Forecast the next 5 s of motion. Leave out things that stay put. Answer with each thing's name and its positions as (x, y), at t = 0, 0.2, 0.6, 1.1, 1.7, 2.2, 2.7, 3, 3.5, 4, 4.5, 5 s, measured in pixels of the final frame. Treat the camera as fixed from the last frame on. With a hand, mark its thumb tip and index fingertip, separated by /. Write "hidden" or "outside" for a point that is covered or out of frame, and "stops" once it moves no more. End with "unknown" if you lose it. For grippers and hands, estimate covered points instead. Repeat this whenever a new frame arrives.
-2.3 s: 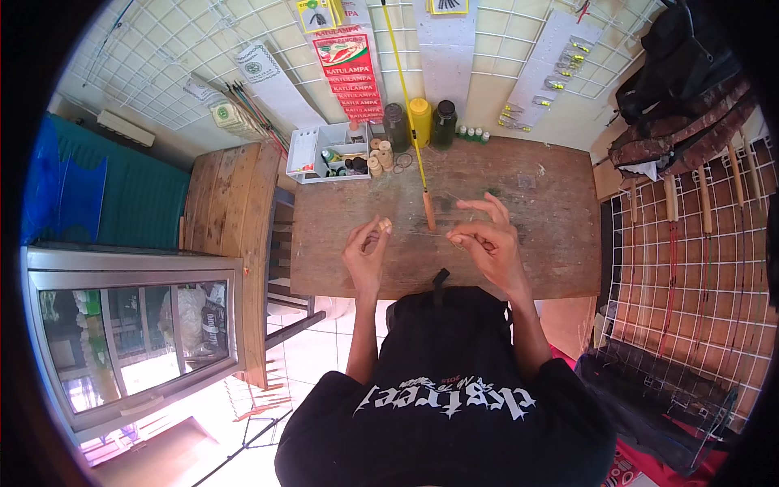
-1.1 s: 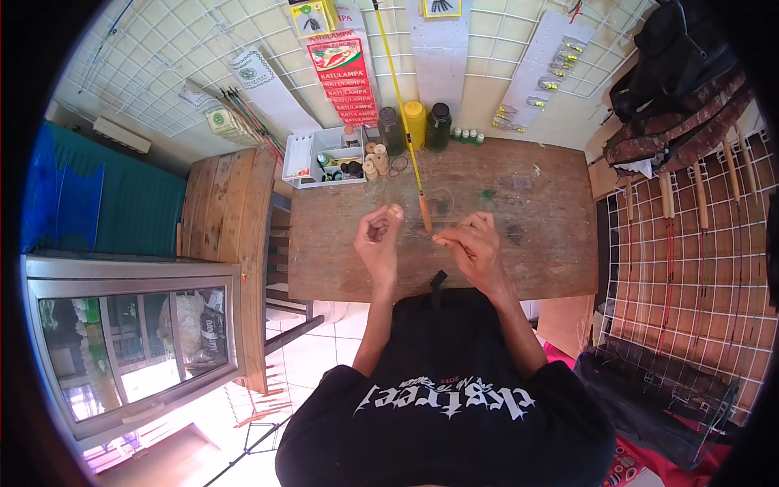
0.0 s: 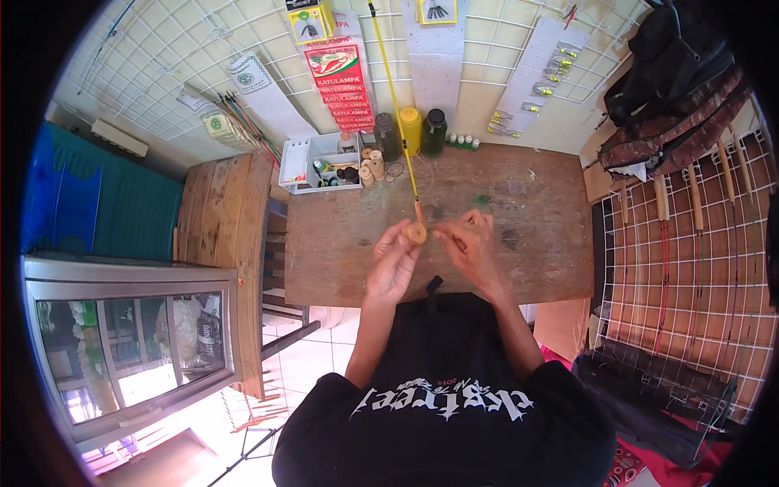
small black rubber band: hidden hidden hidden hidden hidden hidden hidden (445, 252) (443, 230) (450, 232) (430, 218) hidden
left hand: (412, 241)/(410, 223) (416, 236)/(410, 219) (399, 234)/(401, 219) (403, 241)/(407, 227) (419, 229)/(416, 218) stops
right hand: (441, 238)/(438, 231) (432, 249)/(431, 241) (431, 249)/(432, 241) (435, 242)/(435, 233) (433, 230)/(430, 220) (438, 223)/(432, 215) (448, 260)/(449, 249) (448, 253)/(449, 249) (448, 235)/(449, 230) (454, 227)/(449, 217) (428, 233)/(429, 207) (421, 233)/(422, 205)

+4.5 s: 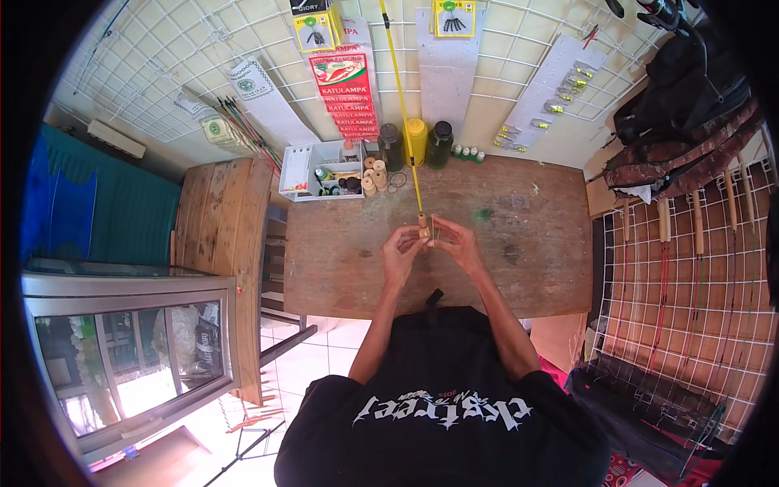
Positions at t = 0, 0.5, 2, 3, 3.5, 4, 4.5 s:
yellow fishing rod with wooden handle: (407, 131) (392, 133) (402, 131) (403, 131) (406, 128) (415, 129) (428, 129)
left hand: (424, 240)/(418, 229) (421, 241)/(417, 228) (432, 236)/(421, 218) (414, 218)/(421, 216) (420, 210)/(431, 210) (434, 235)/(425, 212) (437, 236)/(431, 212)
right hand: (430, 246)/(431, 219) (423, 247)/(424, 218) (422, 245)/(422, 218) (423, 238)/(432, 213) (427, 236)/(437, 213) (427, 240)/(438, 212) (443, 236)/(441, 214)

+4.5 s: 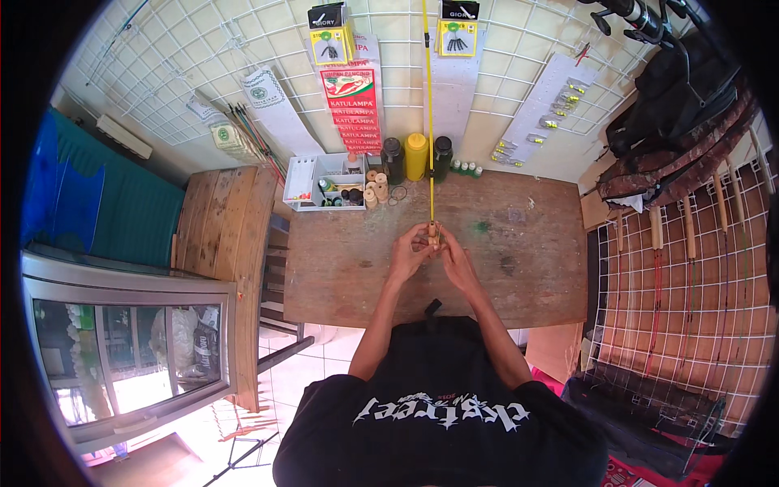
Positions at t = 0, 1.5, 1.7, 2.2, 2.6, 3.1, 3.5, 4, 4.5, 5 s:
yellow fishing rod with wooden handle: (431, 144) (455, 145) (453, 145) (446, 145) (446, 146) (454, 146) (462, 153) (463, 151) (463, 148) (459, 146)

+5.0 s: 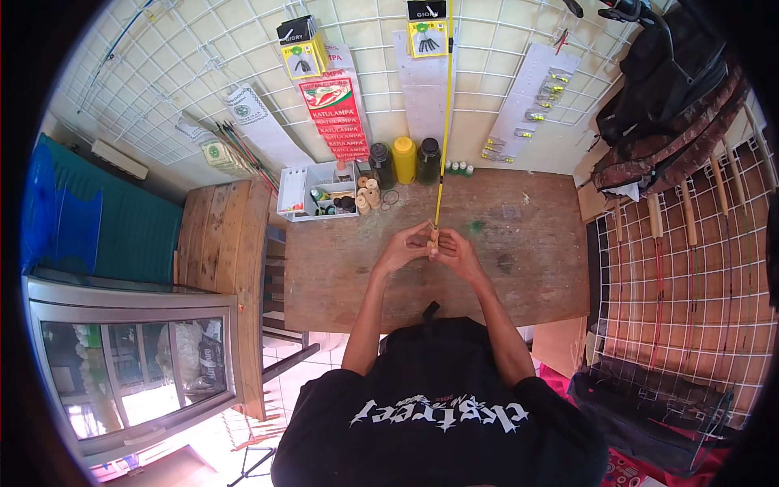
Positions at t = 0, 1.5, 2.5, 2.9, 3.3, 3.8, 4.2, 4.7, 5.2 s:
yellow fishing rod with wooden handle: (446, 146) (452, 145) (462, 144) (438, 147) (427, 141) (434, 121) (435, 125) (418, 127) (384, 140)
small wooden line spool: (432, 246) (431, 245) (436, 244) (432, 241) (431, 246) (429, 253) (424, 261) hidden hidden
left hand: (434, 251)/(429, 221) (433, 265)/(430, 249) (433, 285)/(431, 262) (439, 242)/(426, 219) (433, 220)/(426, 208) (432, 211)/(429, 198) (433, 220)/(429, 205) (427, 231)/(422, 221) (410, 235)/(404, 227)
right hand: (431, 254)/(435, 233) (432, 253)/(438, 231) (432, 254)/(437, 231) (431, 255)/(435, 233) (427, 255)/(432, 234) (431, 258)/(433, 232) (430, 244)/(428, 238) (429, 252)/(430, 242) (412, 257)/(409, 248)

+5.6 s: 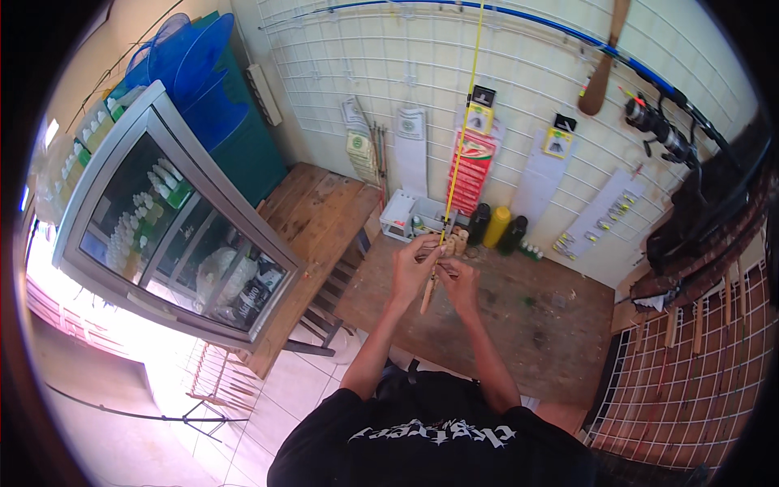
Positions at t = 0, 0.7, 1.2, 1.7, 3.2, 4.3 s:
yellow fishing rod with wooden handle: (456, 170) (340, 94) (316, 94) (317, 97) (314, 114) (314, 114)
left hand: (441, 248)/(438, 239) (343, 167)/(343, 161) (328, 156)/(327, 152) (330, 156)/(327, 149) (369, 195)/(368, 191) (391, 194)/(388, 195)
right hand: (435, 268)/(437, 262) (347, 187)/(349, 182) (331, 177)/(333, 173) (336, 185)/(339, 175) (388, 273)/(389, 269) (391, 290)/(391, 285)

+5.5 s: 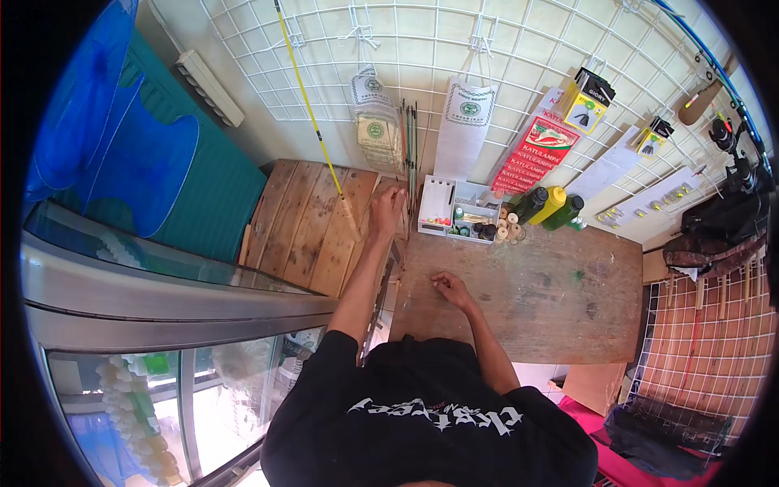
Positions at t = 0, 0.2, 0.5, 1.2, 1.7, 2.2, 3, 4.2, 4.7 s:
red fishing rod with wooden handle: hidden hidden (406, 162) (403, 149) (411, 132) (436, 108) (466, 144) (634, 151) (620, 169)
left hand: (402, 190)/(400, 191) (405, 188)/(402, 187) (403, 185)/(404, 179) (404, 165)/(403, 157) (411, 150)/(408, 138) (441, 136)/(434, 124) (424, 232)/(420, 211) (515, 259)/(516, 248) (558, 278)/(556, 272)
right hand: (434, 285)/(431, 280) (434, 285)/(432, 280) (436, 285)/(433, 280) (435, 282)/(433, 278) (422, 254)/(419, 244) (406, 215)/(409, 206) (444, 177)/(442, 174) (666, 162)/(657, 140) (628, 200)/(627, 183)

